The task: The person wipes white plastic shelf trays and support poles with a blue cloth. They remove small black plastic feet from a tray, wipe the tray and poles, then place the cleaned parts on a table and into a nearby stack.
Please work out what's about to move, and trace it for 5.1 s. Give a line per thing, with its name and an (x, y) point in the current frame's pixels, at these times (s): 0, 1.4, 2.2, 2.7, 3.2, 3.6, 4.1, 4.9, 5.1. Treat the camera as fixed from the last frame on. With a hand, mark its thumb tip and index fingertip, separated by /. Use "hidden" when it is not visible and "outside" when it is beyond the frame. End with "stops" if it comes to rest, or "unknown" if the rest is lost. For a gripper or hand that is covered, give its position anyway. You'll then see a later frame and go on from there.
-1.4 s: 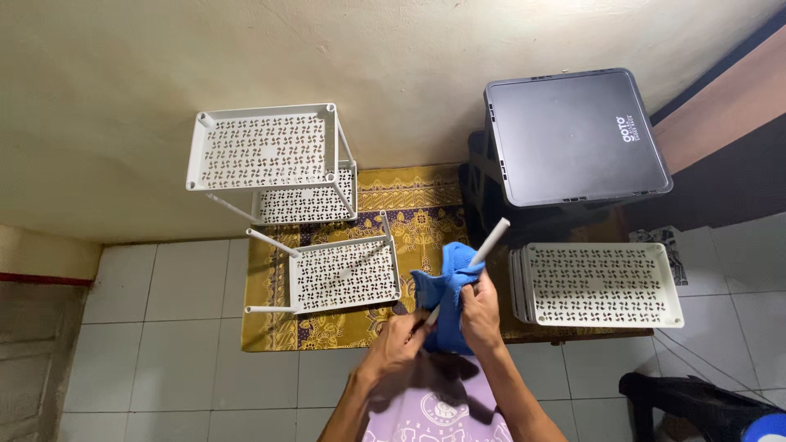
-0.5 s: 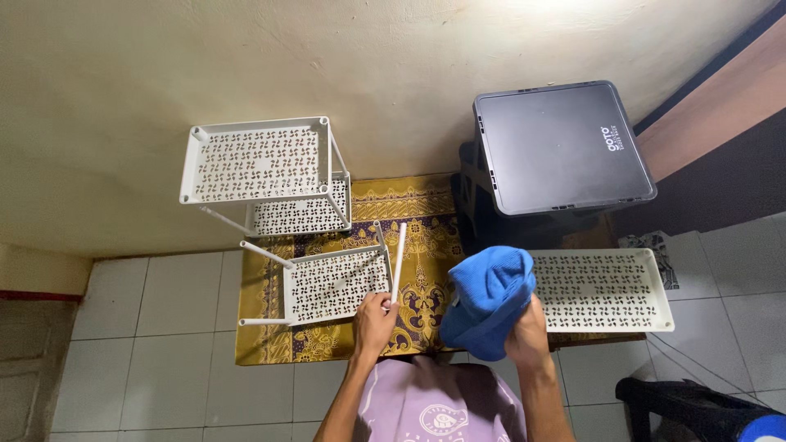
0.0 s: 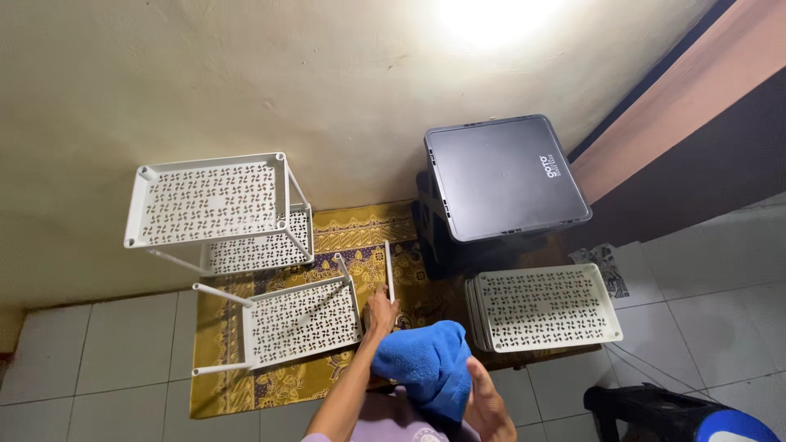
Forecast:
blue cloth: (427, 366) (399, 355) (394, 354) (397, 351) (398, 350) (397, 350) (378, 365) (402, 365) (412, 354)
white plastic pole: (343, 266) (335, 262) (335, 260) (340, 264) (342, 262) (333, 249) (307, 267) (394, 363) (394, 373)
left hand: (398, 297)/(387, 281) (341, 264)/(334, 251) (340, 253)/(346, 261) (351, 269)/(345, 268) (348, 260)/(342, 262) (345, 260)/(344, 270) (322, 292)/(318, 287) (382, 378)/(391, 399) (378, 383)/(381, 408)
right hand: (469, 355)/(440, 342) (337, 342)/(334, 334) (340, 342)/(334, 330) (337, 338)/(331, 326) (342, 338)/(330, 322) (341, 338)/(328, 322) (356, 364)/(353, 349) (415, 319)/(401, 332) (435, 304)/(420, 319)

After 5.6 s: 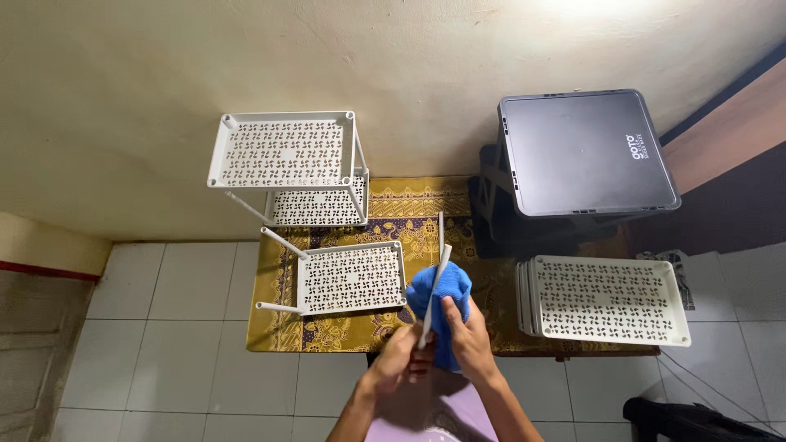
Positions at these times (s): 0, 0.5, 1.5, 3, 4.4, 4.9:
blue cloth: (440, 303) (435, 337) (430, 338) (465, 362) (423, 333) (423, 333)
white plastic pole: (435, 295) (459, 344) (411, 263) (438, 258) (425, 253) (425, 253)
left hand: (421, 323)/(425, 345) (420, 284)/(430, 280) (425, 279)/(426, 268) (437, 258)/(428, 248) (315, 295)/(306, 290) (314, 294)/(309, 291)
right hand: (451, 298)/(440, 292) (451, 304)/(444, 316) (430, 326)/(428, 321) (491, 350)/(478, 364) (380, 321)/(375, 297) (337, 315)/(312, 295)

